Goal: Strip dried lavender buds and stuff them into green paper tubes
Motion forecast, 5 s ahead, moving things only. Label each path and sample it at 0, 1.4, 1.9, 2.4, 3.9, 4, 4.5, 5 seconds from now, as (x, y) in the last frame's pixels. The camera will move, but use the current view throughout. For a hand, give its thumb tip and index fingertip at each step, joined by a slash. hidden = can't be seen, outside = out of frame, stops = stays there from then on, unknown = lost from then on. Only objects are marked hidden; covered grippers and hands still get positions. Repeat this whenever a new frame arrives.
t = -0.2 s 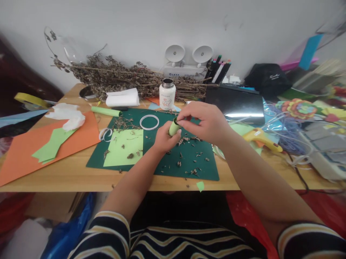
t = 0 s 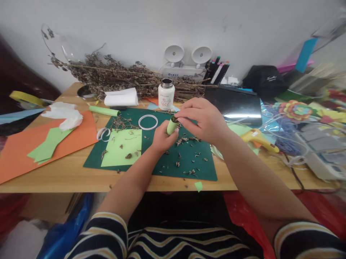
green paper tube: (171, 127) (171, 124) (166, 119) (165, 117) (167, 116) (168, 118) (175, 131) (177, 132)
pinch of dried lavender buds: (192, 172) (192, 172) (192, 172) (192, 172) hidden hidden (180, 125) (182, 126)
left hand: (177, 130)/(174, 130) (177, 129)/(174, 128) (173, 124)/(170, 124) (172, 123)/(170, 120) (173, 123)/(170, 123) (174, 124)/(170, 124) (180, 134)/(177, 134) (181, 135)/(178, 135)
right hand: (180, 118)/(176, 121) (187, 124)/(180, 125) (198, 154)/(192, 156) (194, 158)/(197, 167) (179, 165)/(178, 165) (180, 163)/(180, 165) (181, 123)/(179, 124) (183, 122)/(182, 120)

